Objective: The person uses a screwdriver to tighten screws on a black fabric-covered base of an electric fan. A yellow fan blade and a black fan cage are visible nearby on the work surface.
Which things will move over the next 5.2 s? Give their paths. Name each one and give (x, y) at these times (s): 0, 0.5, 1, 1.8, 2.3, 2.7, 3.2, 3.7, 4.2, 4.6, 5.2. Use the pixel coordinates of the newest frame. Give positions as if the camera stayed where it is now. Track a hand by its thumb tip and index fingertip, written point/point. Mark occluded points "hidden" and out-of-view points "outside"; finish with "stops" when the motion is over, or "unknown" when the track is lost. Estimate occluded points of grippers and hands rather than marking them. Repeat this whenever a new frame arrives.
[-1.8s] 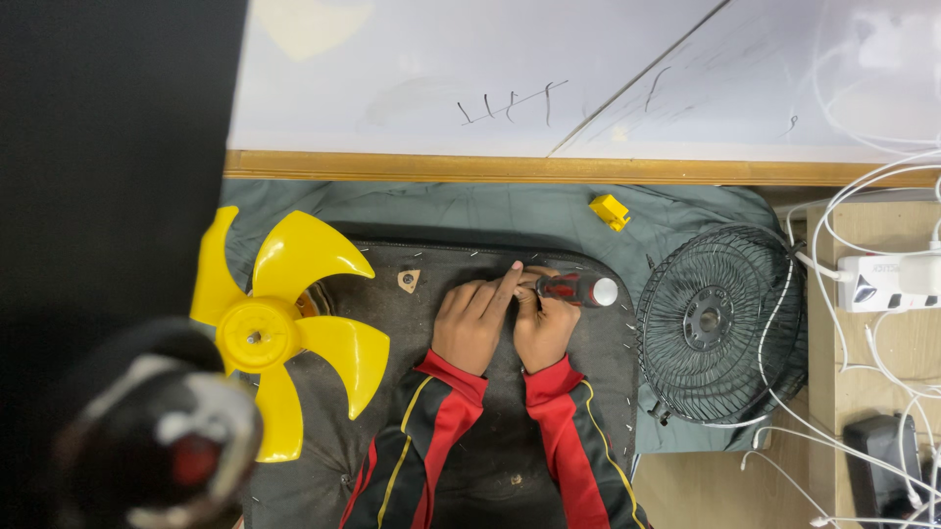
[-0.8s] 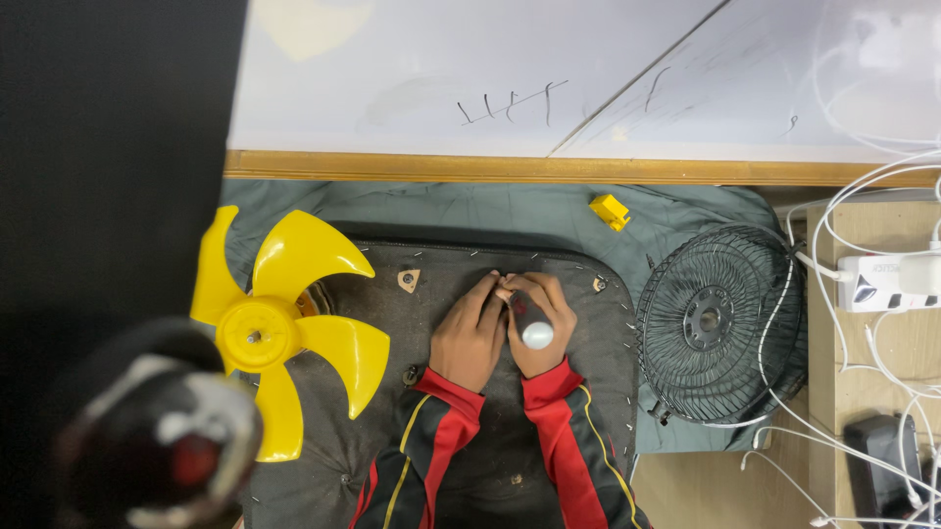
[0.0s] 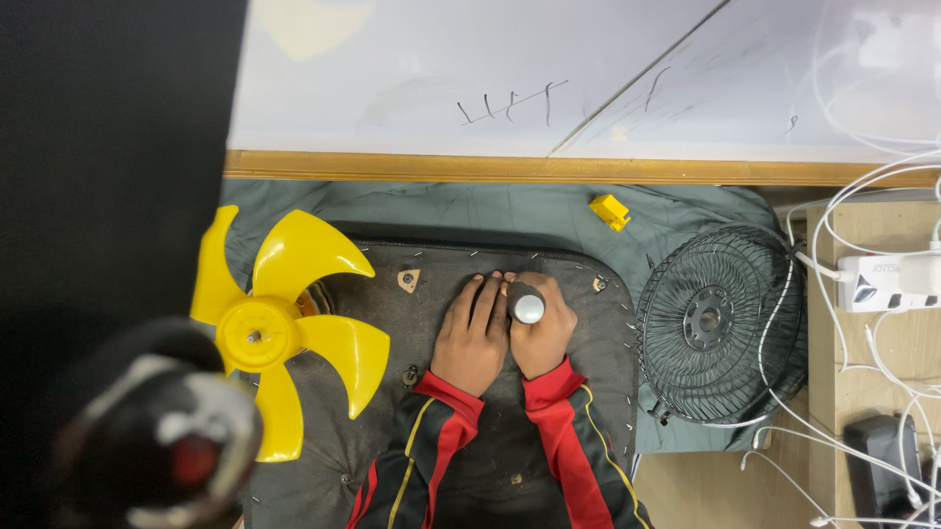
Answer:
red and black screwdriver: (523, 301) (557, 285) (570, 266) (551, 270) (492, 296) (548, 278) (553, 269) (540, 293) (546, 266) (558, 274) (558, 273)

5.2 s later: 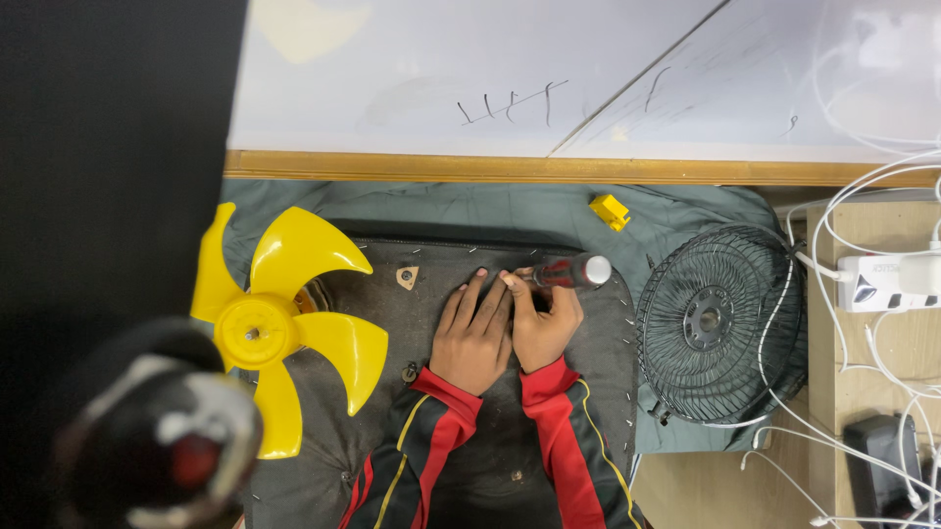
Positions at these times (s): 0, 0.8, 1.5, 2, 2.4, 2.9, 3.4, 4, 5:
red and black screwdriver: (559, 273) (540, 276) (553, 269) (559, 257) (566, 260) (574, 270) (625, 367) (616, 396) (586, 380)
left hand: (505, 324)/(506, 288) (505, 324)/(507, 289) (506, 324)/(507, 288) (504, 322)/(508, 286) (504, 323)/(507, 287) (505, 322)/(508, 286) (503, 355)/(504, 307) (517, 415)/(515, 363) (516, 409)/(513, 365)
right hand: (516, 276)/(524, 271) (513, 277)/(515, 270) (514, 275)/(522, 271) (520, 271)/(521, 266) (520, 274)/(524, 262) (517, 274)/(528, 274) (554, 363)/(561, 359) (550, 377)/(554, 373) (532, 368)/(540, 363)

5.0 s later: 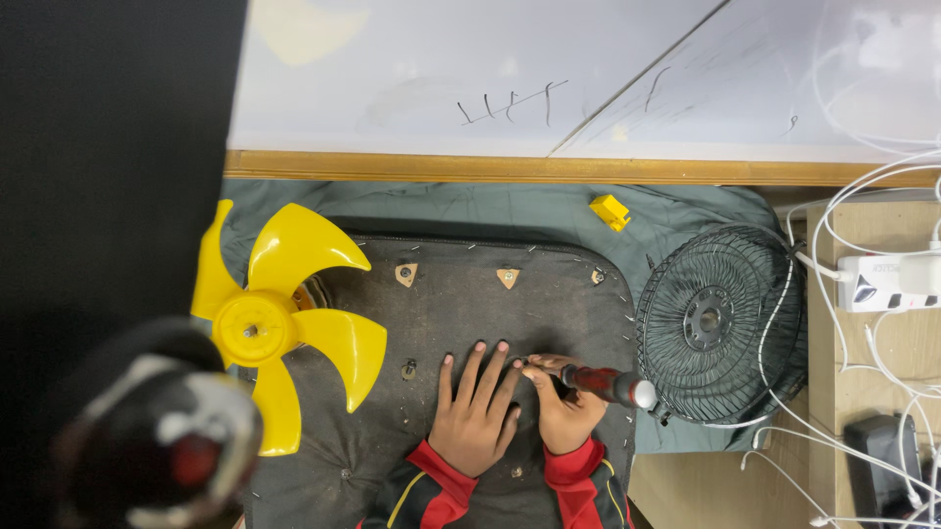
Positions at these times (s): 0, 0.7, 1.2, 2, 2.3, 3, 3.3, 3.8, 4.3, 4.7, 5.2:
red and black screwdriver: (588, 379) (573, 375) (569, 358) (578, 362) (573, 367) (554, 392) (585, 373) (577, 373) (549, 408) (583, 381) (586, 376)
right hand: (534, 367)/(542, 362) (531, 363)/(530, 360) (533, 359)/(536, 353) (527, 361)/(530, 351) (529, 360)/(537, 355) (518, 365)/(523, 350) (542, 361)/(535, 347) (534, 365)/(533, 357) (521, 369)/(524, 366) (538, 366)/(535, 356) (536, 364)/(540, 359)

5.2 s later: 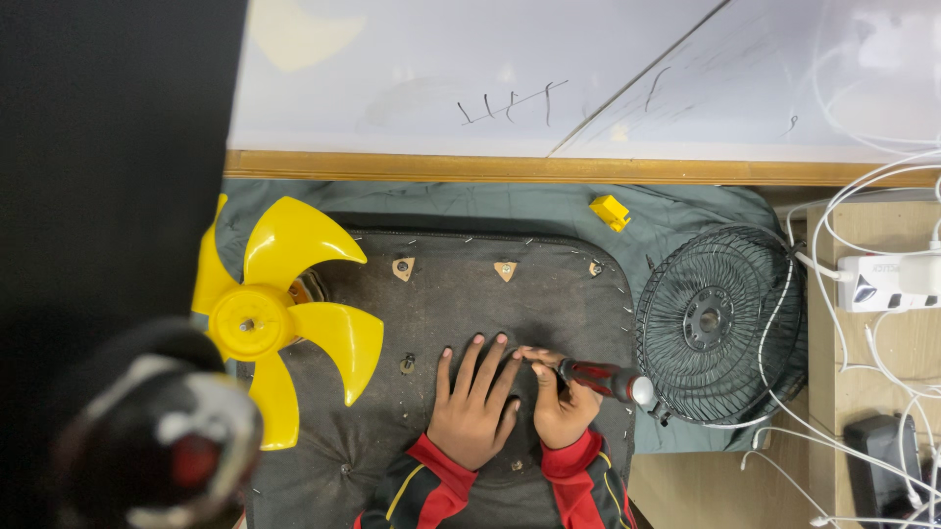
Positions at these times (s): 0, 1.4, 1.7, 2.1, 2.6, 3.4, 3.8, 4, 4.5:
red and black screwdriver: (587, 375) (617, 366) (616, 366) (616, 366) (613, 371) (606, 357) (621, 367) (618, 376) (594, 395)
left hand: (517, 402)/(514, 355) (515, 401)/(507, 352) (516, 372)/(516, 344) (519, 365)/(516, 348) (526, 365)/(524, 344) (517, 366)/(522, 347) (522, 360)/(522, 349) stops
right hand: (537, 363)/(540, 358) (545, 357)/(554, 357) (544, 358)/(557, 355) (545, 360)/(558, 357) (544, 361)/(559, 355) (558, 357)/(571, 351) (572, 359)/(583, 354) (563, 362)/(577, 356) (546, 367)/(558, 363)

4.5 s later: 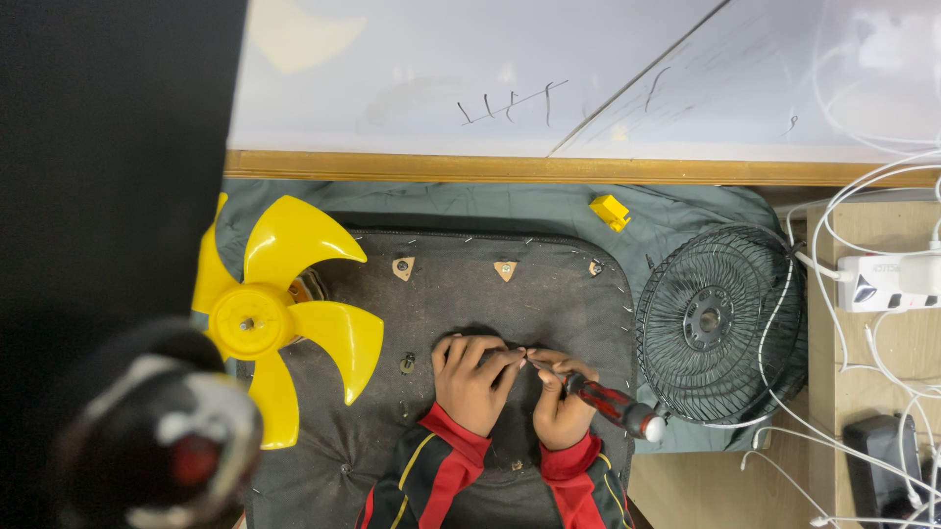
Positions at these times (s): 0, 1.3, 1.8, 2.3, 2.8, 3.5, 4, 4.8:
red and black screwdriver: (594, 395) (595, 373) (592, 380) (536, 400) (573, 392) (572, 381) (544, 386) (591, 373)
left hand: (519, 359)/(517, 353) (508, 356)/(515, 340) (527, 391)/(518, 355) (523, 406)/(513, 335) (525, 396)/(517, 337) (521, 391)/(515, 349) stops
right hand: (546, 367)/(557, 363) (548, 363)/(542, 357) (539, 363)/(535, 357) (518, 376)/(522, 364) (536, 370)/(533, 365) (528, 364)/(541, 358) (518, 364)/(537, 362) (542, 362)/(554, 361)

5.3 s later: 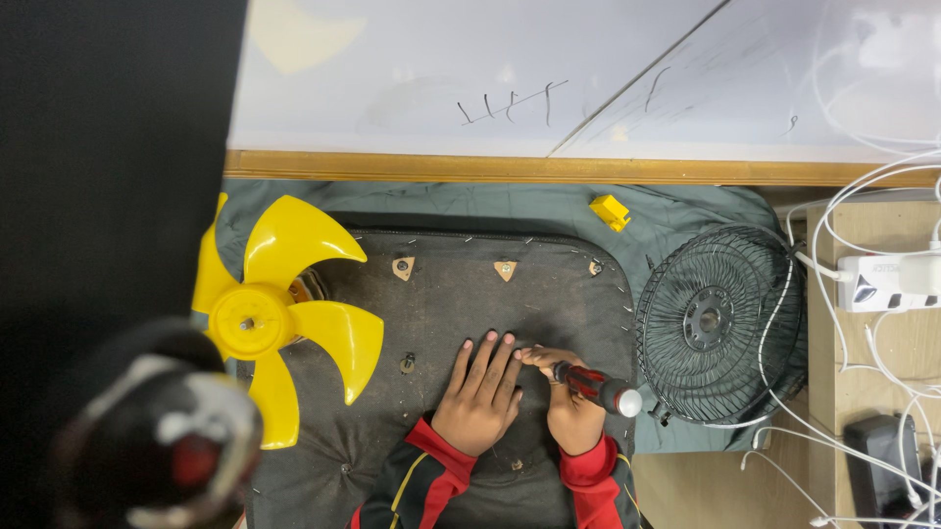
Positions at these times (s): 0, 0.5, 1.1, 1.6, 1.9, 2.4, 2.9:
red and black screwdriver: (581, 381) (562, 378) (566, 378) (563, 369) (574, 375) (559, 381) (576, 393)
right hand: (544, 365)/(540, 364) (529, 363)/(537, 361) (530, 365)/(544, 359) (528, 361)/(537, 354) (534, 362)/(539, 358) (525, 364)/(538, 358) (525, 367)/(541, 363)

